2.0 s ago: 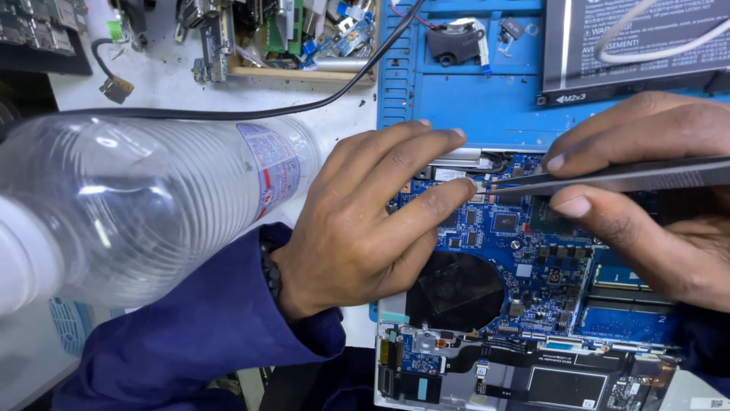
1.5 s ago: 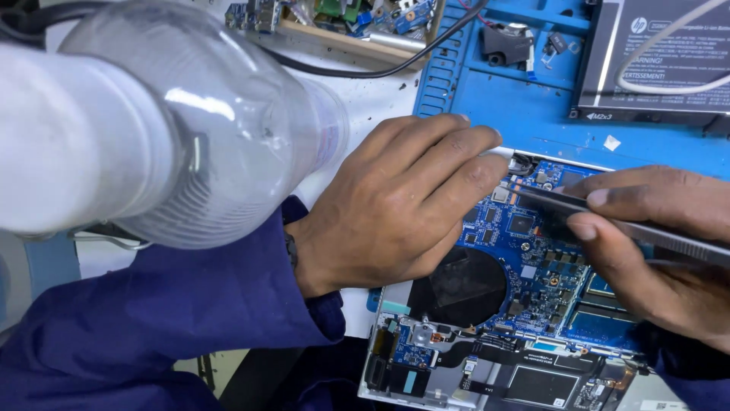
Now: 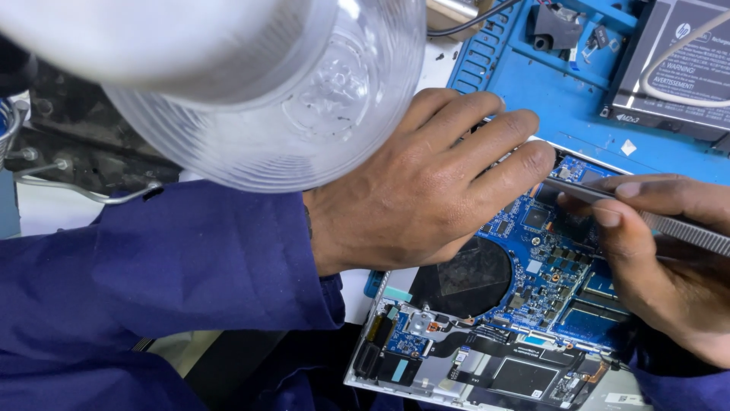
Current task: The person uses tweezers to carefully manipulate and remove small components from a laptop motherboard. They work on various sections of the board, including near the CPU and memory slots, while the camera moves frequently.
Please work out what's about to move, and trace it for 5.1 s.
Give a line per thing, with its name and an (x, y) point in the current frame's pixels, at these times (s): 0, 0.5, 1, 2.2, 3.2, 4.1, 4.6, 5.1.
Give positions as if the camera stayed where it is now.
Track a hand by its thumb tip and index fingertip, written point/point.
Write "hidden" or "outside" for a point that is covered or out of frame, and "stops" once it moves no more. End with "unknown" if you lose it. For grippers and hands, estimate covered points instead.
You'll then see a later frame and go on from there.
metal tweezers: (656, 221) (662, 220) (655, 218) (641, 250) (646, 266) (649, 222) (647, 209) (626, 190)
left hand: (509, 163)/(539, 153) (526, 168)/(533, 168) (530, 168)/(524, 172) (510, 141)/(498, 173) (530, 153)/(528, 174) (548, 168)/(530, 172) (534, 156)/(529, 171) (517, 148)/(507, 173)
right hand: (603, 214)/(620, 194) (609, 204)/(638, 186) (604, 204)/(625, 192) (597, 231)/(609, 215) (585, 242)/(586, 205) (596, 216)/(611, 202) (613, 194)/(617, 186) (621, 194)/(578, 195)

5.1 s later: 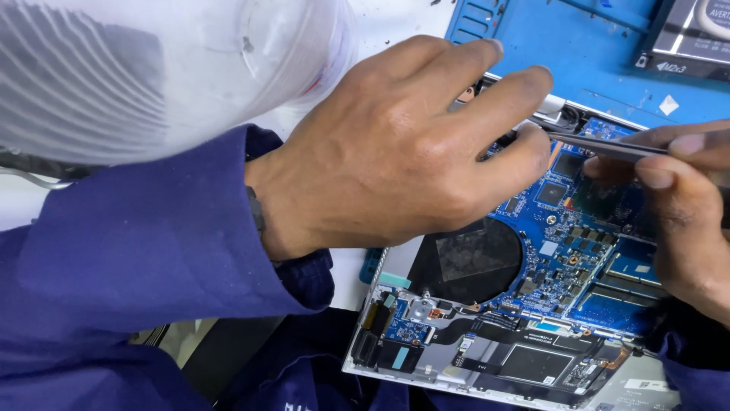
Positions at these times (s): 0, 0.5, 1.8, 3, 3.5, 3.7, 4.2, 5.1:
metal tweezers: (656, 154) (663, 164) (692, 203) (719, 184) outside (702, 173) outside outside
left hand: (519, 106)/(506, 137) (517, 105)/(499, 139) (522, 126)/(515, 141) (557, 143)/(526, 134) (536, 148)/(560, 151) (541, 149)/(566, 151) (530, 164)/(543, 149) (529, 176)/(558, 145)
right hand: (649, 160)/(597, 163) (649, 171)/(645, 148) (625, 195)/(651, 175) (694, 180)/(703, 165) outside/(663, 234) (660, 209)/(687, 98) (676, 263)/(706, 173) (659, 183)/(632, 203)

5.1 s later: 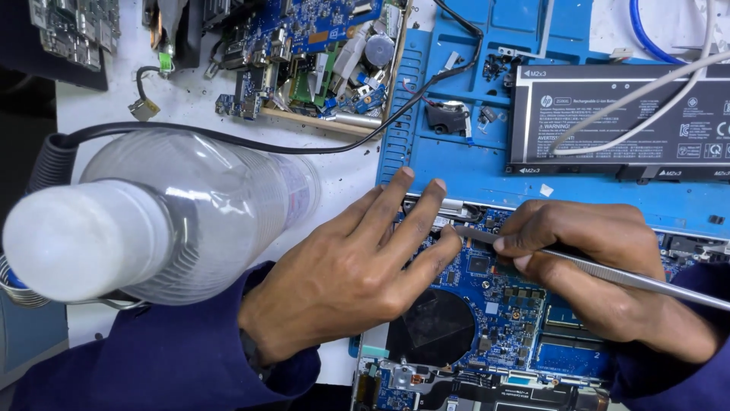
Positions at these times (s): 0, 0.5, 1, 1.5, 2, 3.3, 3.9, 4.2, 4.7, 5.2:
metal tweezers: (593, 268) (584, 271) (572, 261) (554, 255) (559, 249) (552, 281) (573, 331) (568, 327) (609, 299) (649, 325)
left hand: (436, 254)/(450, 232) (439, 257)/(447, 232) (441, 259)/(434, 236) (437, 252)/(423, 221) (435, 247)/(424, 215) (422, 244)/(424, 217) (429, 249)/(429, 228) (427, 253)/(428, 235) (436, 257)/(443, 238) (446, 259)/(457, 240)
right hand: (518, 249)/(513, 263) (517, 252)/(518, 268) (515, 250)/(506, 263) (516, 251)/(501, 251) (521, 246)/(506, 248) (496, 270)/(511, 277) (492, 277)/(507, 293) (483, 277)/(506, 296) (528, 264)/(525, 272) (603, 321)/(543, 262)

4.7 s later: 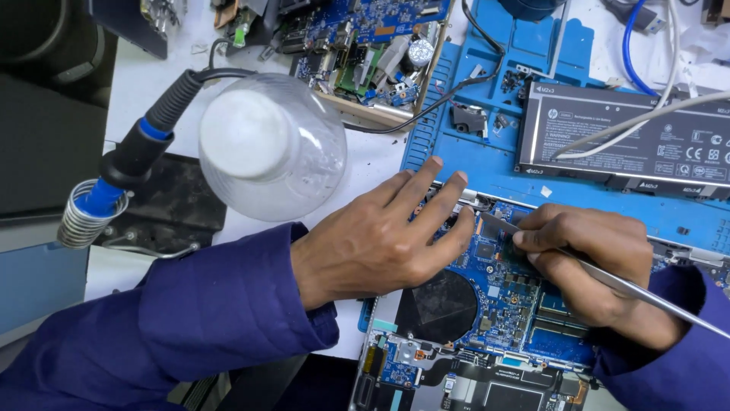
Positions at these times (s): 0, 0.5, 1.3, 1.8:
metal tweezers: (599, 274) (633, 284) (554, 226) (540, 228)
left hand: (457, 228)/(464, 213) (464, 233)/(475, 217) (469, 239)/(467, 219) (466, 239)/(464, 220)
right hand: (532, 245)/(528, 253) (599, 276)/(546, 240) (519, 233)/(534, 218) (541, 255)/(528, 221)

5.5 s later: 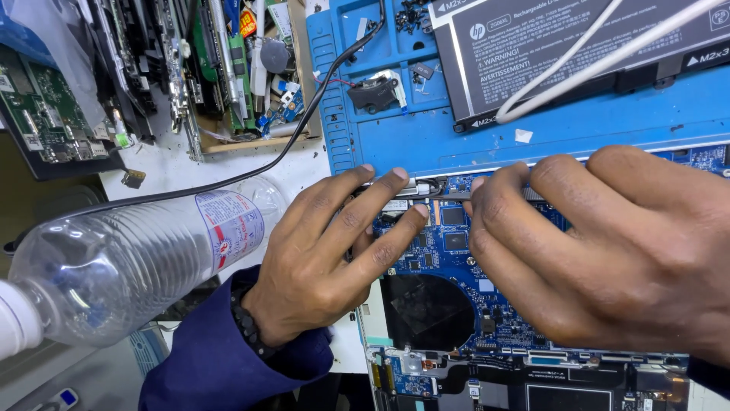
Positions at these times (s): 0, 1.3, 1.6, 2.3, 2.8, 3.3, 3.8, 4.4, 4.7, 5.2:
metal tweezers: (527, 195) hidden (536, 200) (539, 200) (501, 204) (604, 255) (520, 269) (561, 188) (537, 200) (506, 218)
left hand: (369, 216)/(422, 208) (396, 228)/(427, 213) (411, 233)/(430, 215) (417, 239)/(430, 214) (417, 241)/(431, 213) (365, 225)/(433, 217) (379, 231)/(435, 219) (382, 229)/(435, 215) (389, 229)/(438, 209) (391, 229)/(436, 207)

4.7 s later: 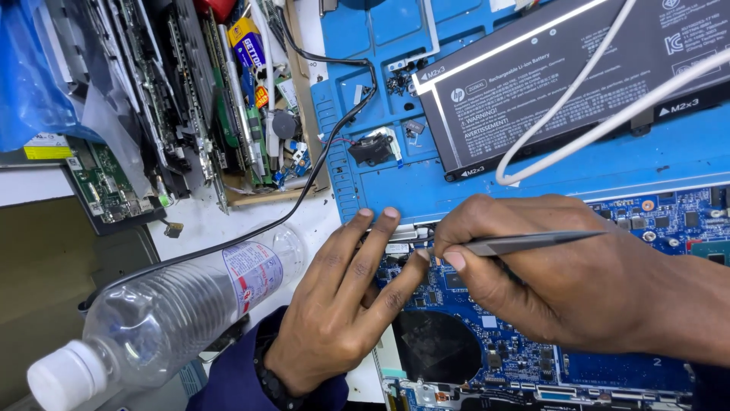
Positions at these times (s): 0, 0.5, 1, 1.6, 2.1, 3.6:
metal tweezers: (511, 243) (483, 260) (500, 254) (498, 264) (541, 260) (524, 294)
left hand: (383, 269)/(426, 250) (385, 269)/(424, 248) (387, 268)/(426, 250) (377, 273)/(419, 260) (376, 294)/(381, 274) (363, 296)/(368, 281)
right hand: (461, 272)/(428, 251) (446, 272)/(430, 261) (456, 279)/(423, 254) (444, 281)/(437, 271) (472, 284)/(452, 255) (456, 299)/(441, 266)

